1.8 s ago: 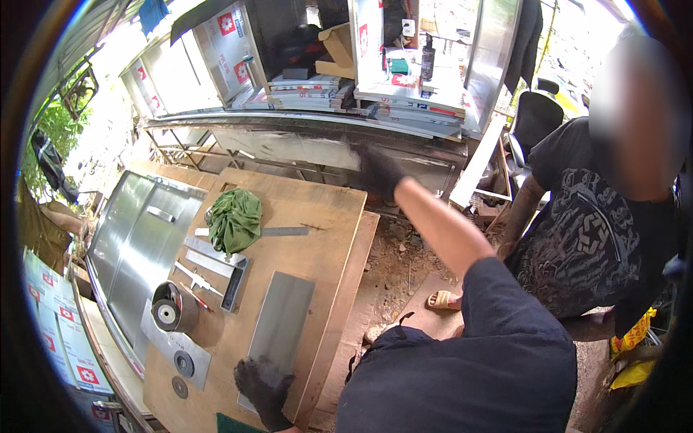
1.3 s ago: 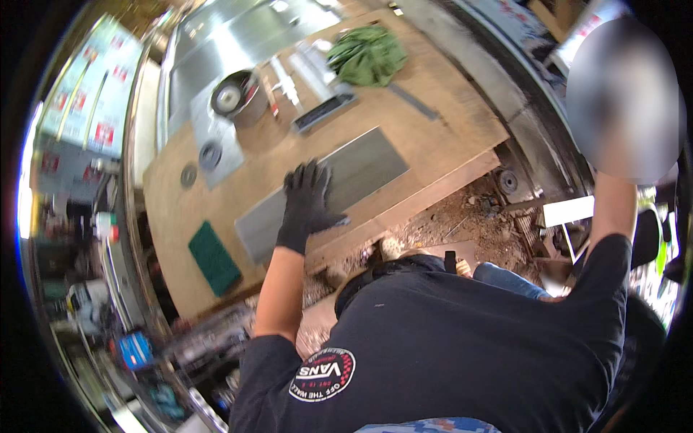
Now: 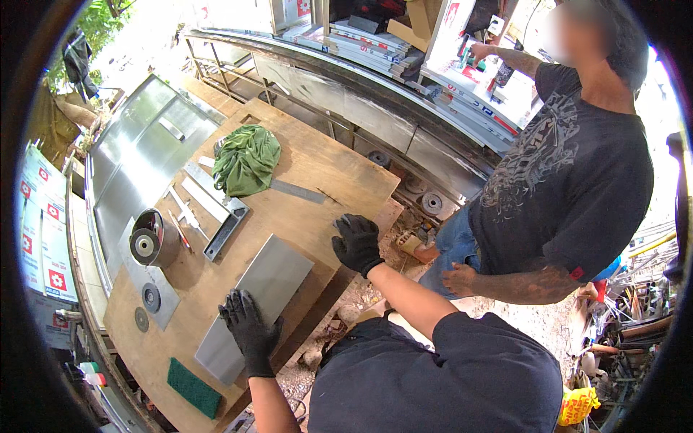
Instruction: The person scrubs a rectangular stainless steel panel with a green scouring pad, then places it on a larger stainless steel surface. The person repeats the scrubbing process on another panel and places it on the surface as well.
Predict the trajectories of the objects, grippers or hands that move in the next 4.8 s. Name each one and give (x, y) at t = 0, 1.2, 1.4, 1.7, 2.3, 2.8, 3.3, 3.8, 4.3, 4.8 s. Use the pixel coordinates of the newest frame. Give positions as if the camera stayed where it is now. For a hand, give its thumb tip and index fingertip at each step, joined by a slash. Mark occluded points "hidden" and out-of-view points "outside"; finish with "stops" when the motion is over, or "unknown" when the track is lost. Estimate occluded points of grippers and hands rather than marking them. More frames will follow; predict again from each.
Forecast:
thick green scouring pad: hidden (452, 97) (443, 106) (380, 151) (315, 295) (379, 288) (357, 282) (316, 284) (306, 279) (291, 263)
left hand: (278, 318)/(242, 292) (280, 317)/(244, 284) (288, 313)/(258, 267) (291, 323)/(258, 274) (309, 297)/(304, 277) (408, 348)/(365, 280) (325, 321)/(276, 272) (289, 325)/(249, 279) stops
right hand: (335, 239)/(337, 223) (496, 89)/(474, 70) (473, 105)/(444, 84) (404, 152)/(400, 136) (328, 295)/(341, 251) (395, 286)/(357, 258) (338, 303)/(329, 255) (308, 311)/(297, 283) (294, 302)/(285, 274) (282, 291)/(277, 264)

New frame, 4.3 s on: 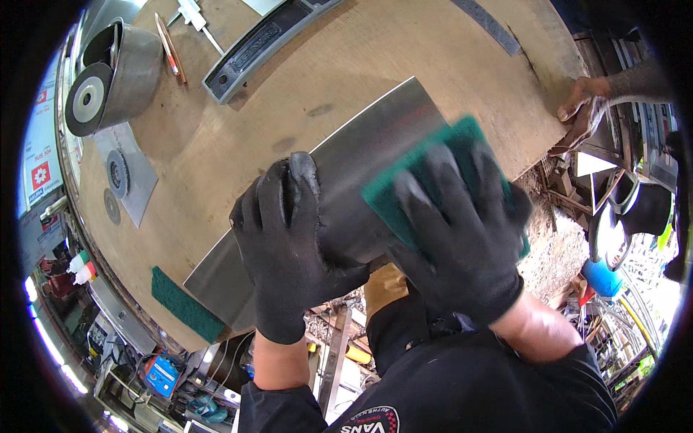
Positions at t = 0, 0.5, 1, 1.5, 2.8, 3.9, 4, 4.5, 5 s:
thick green scouring pad: (444, 197) (419, 145) (443, 197) (429, 158) (456, 211) (466, 229) (440, 183) (470, 278) (465, 295)
rectangular stainless steel panel: (319, 206) (324, 211) (320, 208) (322, 206) (321, 211) (322, 213) (324, 212) (320, 195) (326, 176)
left hand: (358, 249)/(302, 158) (354, 252)/(303, 155) (353, 253)/(303, 156) (355, 252)/(302, 146) (350, 248)/(299, 145) (341, 244)/(297, 148) (340, 243)/(300, 145) (331, 246)/(284, 144) (340, 259)/(285, 157)
right hand: (394, 226)/(398, 165) (376, 196)/(382, 134) (397, 216)/(403, 156) (394, 196)/(392, 128) (404, 223)/(413, 158) (420, 242)/(433, 185) (397, 200)/(401, 134) (440, 312)/(452, 264) (457, 306)/(442, 278)

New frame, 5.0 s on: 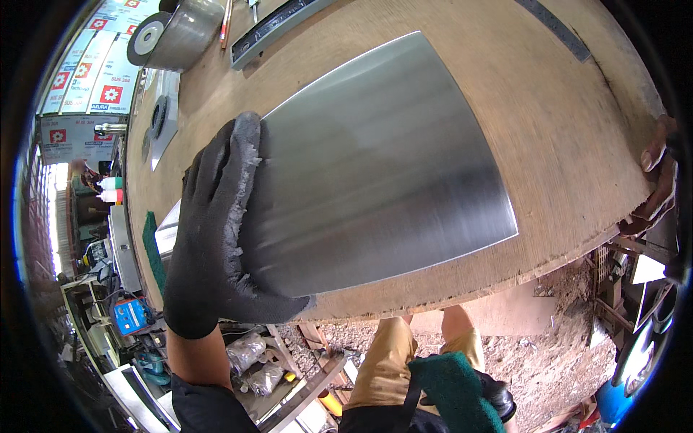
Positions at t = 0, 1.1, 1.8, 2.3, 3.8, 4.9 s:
thick green scouring pad: (455, 394) (399, 286) (388, 301) (376, 127) (389, 120) (347, 340)
rectangular stainless steel panel: (325, 184) (264, 238) (261, 243) (262, 232) (262, 240) (264, 232)
left hand: (301, 286)/(259, 128) (288, 290)/(241, 151) (287, 297)/(253, 149) (287, 288)/(253, 143) (283, 281)/(245, 143) (261, 283)/(224, 185)
right hand: (437, 404)/(438, 364) (355, 291)/(359, 197) (357, 287)/(362, 183) (346, 202)/(347, 95) (351, 153)/(337, 64) (324, 362)/(309, 286)

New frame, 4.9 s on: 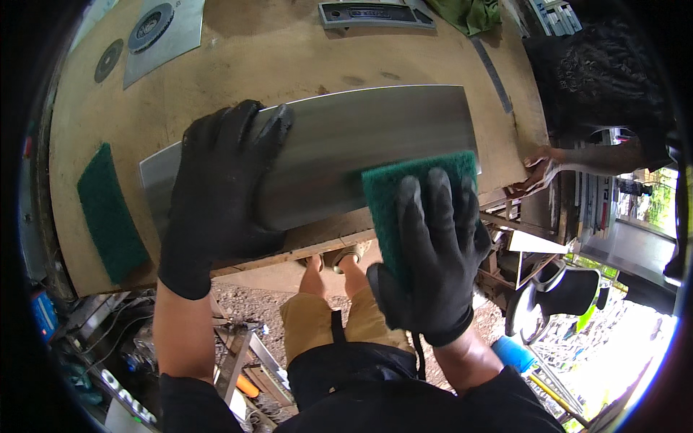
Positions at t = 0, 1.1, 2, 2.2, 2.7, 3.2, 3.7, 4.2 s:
thick green scouring pad: (422, 222) (386, 125) (399, 199) (391, 138) (400, 196) (386, 119) (396, 230) (379, 238)
rectangular stainless steel panel: (309, 165) (318, 163) (310, 169) (317, 165) (316, 168) (320, 168) (327, 149) (319, 152)
left hand: (273, 220)/(283, 115) (270, 225)/(289, 120) (264, 222)/(286, 119) (262, 220)/(284, 111) (254, 221)/(281, 115) (263, 218)/(290, 111) (268, 225)/(273, 108) (236, 258)/(228, 117)
right hand: (378, 263)/(405, 189) (346, 145)/(368, 68) (363, 216)/(383, 144) (349, 147)/(371, 85) (362, 210)/(385, 146) (337, 104)/(355, 51) (358, 262)/(382, 207) (335, 285)/(352, 217)

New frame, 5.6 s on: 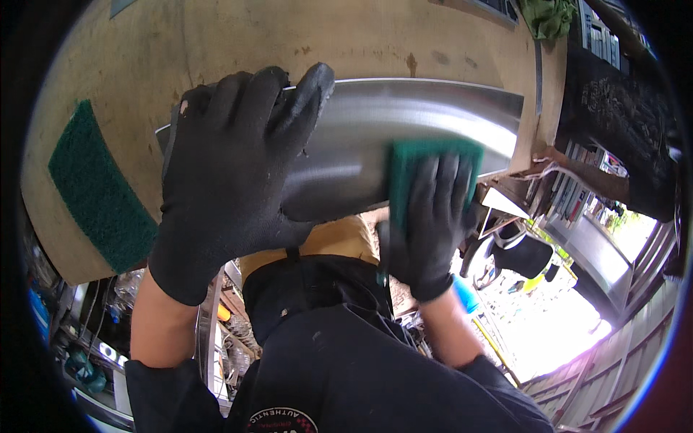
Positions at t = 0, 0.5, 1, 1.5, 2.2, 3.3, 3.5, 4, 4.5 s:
thick green scouring pad: (430, 197) (437, 107) (432, 184) (411, 225) (412, 210) (414, 148) (415, 155) (413, 125) (399, 199)
rectangular stainless steel panel: (352, 149) (350, 148) (340, 154) (349, 149) (356, 149) (333, 151) (336, 153) (336, 150) (342, 152)
left hand: (278, 212)/(320, 82) (279, 201)/(325, 68) (272, 193)/(329, 65) (278, 193)/(335, 68) (242, 218)/(234, 107) (237, 217)/(243, 119) (237, 207)/(243, 111) (236, 214)/(243, 114) (232, 209)/(235, 104)
right hand: (383, 211)/(427, 148) (393, 107)/(433, 35) (386, 194)/(429, 135) (367, 243)/(407, 194) (360, 239)/(401, 181) (360, 165)/(401, 89) (364, 164)/(408, 91) (357, 143)/(403, 62) (352, 219)/(393, 163)

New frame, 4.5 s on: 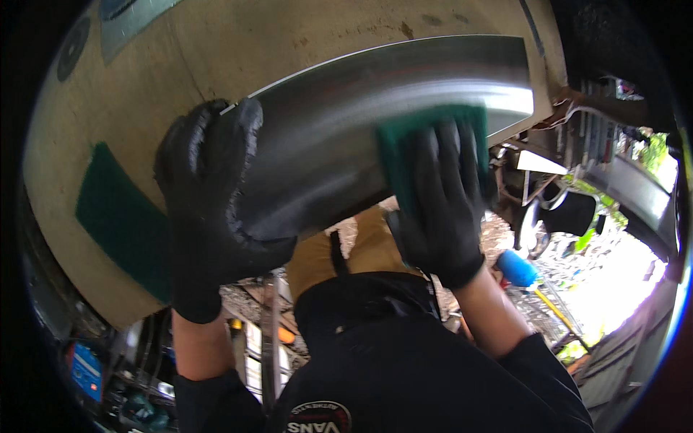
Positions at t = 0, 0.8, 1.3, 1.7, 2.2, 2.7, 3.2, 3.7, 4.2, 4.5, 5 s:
thick green scouring pad: (435, 168) (445, 222) (405, 132) (396, 98) (398, 101) (425, 166) (404, 59) (428, 206) (380, 180) (386, 190) (375, 129)
rectangular stainless steel panel: (366, 130) (380, 99) (395, 108) (399, 106) (392, 110) (397, 106) (401, 109) (369, 116) (347, 121) (331, 118) (320, 130)
left hand: (268, 215)/(247, 105) (251, 194)/(181, 101) (284, 196)/(201, 84) (294, 204)/(205, 72) (294, 203)/(206, 64) (299, 189)/(223, 58) (303, 196)/(234, 53) (308, 207)/(219, 69) (304, 197)/(191, 65) (303, 193)/(215, 62) (309, 201)/(205, 63)
right hand: (394, 202)/(420, 132) (416, 290)/(431, 239) (367, 180)/(374, 94) (354, 140)/(367, 40) (353, 134)/(374, 47) (386, 187)/(405, 111) (354, 82)/(370, 3) (394, 231)/(417, 173) (333, 207)/(345, 118) (350, 212)/(367, 132) (333, 145)/(343, 51)

